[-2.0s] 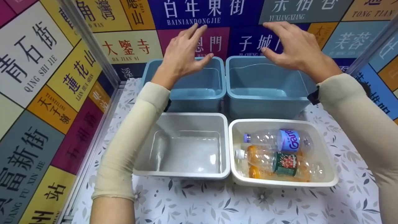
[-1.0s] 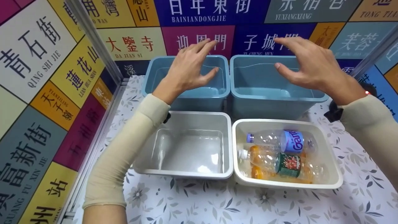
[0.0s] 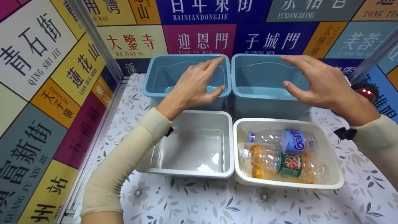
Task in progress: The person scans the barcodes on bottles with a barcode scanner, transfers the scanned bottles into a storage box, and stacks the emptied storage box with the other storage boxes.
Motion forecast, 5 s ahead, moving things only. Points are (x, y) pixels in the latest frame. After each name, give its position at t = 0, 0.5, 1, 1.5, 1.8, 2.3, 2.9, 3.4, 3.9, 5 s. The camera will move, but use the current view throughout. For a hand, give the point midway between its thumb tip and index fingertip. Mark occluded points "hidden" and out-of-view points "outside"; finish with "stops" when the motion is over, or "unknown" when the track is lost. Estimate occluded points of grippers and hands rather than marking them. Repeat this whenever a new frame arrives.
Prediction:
left hand: (228, 70) (236, 80) (242, 89) (245, 95) (246, 99) (246, 104) (248, 107) (249, 112) (248, 118) (247, 123)
right hand: (287, 70) (289, 80) (290, 88) (292, 92) (292, 96) (292, 102) (292, 107) (293, 111) (294, 114) (293, 127)

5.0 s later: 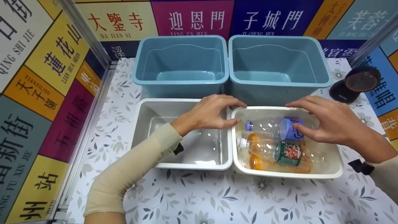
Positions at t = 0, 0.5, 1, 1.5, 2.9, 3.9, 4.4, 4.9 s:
clear water bottle with purple label and cap: (280, 128) (280, 128) (281, 128) (281, 128) (283, 126) (294, 111) (303, 104) (314, 97)
right hand: (294, 115) (292, 123) (291, 127) (289, 129) (292, 127) (304, 113) (314, 106) (324, 99)

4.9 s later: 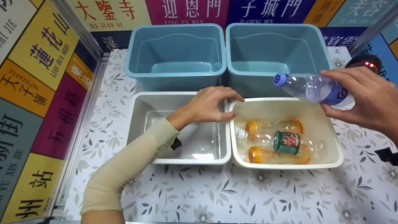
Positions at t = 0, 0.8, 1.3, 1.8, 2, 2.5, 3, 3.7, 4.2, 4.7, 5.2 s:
clear water bottle with purple label and cap: (315, 88) (333, 75) (344, 74) (351, 73) (354, 71) (359, 70) (361, 70) (363, 69) (363, 69) (365, 67) (364, 65)
right hand: (325, 90) (341, 76) (356, 78) (363, 74) (366, 74) (371, 71) (371, 74) (372, 75) (371, 74) (377, 71) (377, 66)

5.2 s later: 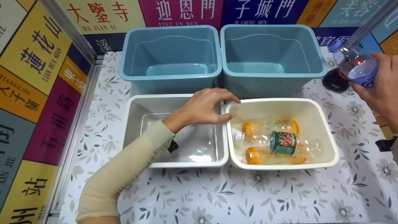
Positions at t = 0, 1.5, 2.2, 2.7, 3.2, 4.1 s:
clear water bottle with purple label and cap: (356, 64) (345, 50) (329, 44) (321, 43) (312, 41) (298, 40)
right hand: (369, 66) (361, 50) (346, 42) (337, 41) (328, 38) (313, 38)

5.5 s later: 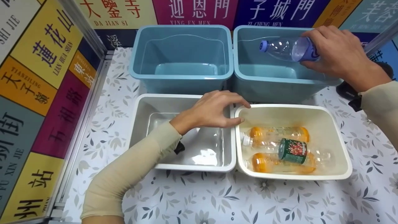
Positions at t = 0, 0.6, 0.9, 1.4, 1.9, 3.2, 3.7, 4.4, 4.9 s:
clear water bottle with purple label and cap: (293, 49) (291, 50) (290, 49) (283, 50) (279, 53) (272, 69) stops
right hand: (308, 46) (304, 48) (301, 47) (294, 49) (289, 52) (292, 53) (295, 53) (297, 59) (298, 62)

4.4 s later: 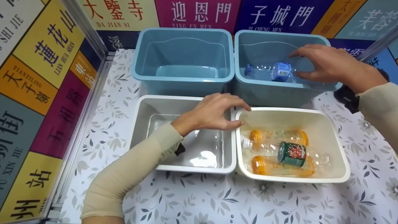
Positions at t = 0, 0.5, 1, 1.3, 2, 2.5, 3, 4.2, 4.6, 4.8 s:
right hand: (296, 64) (297, 67) (299, 74) (300, 76) (300, 86) (294, 98) (289, 109) (281, 131) (278, 136) (276, 139)

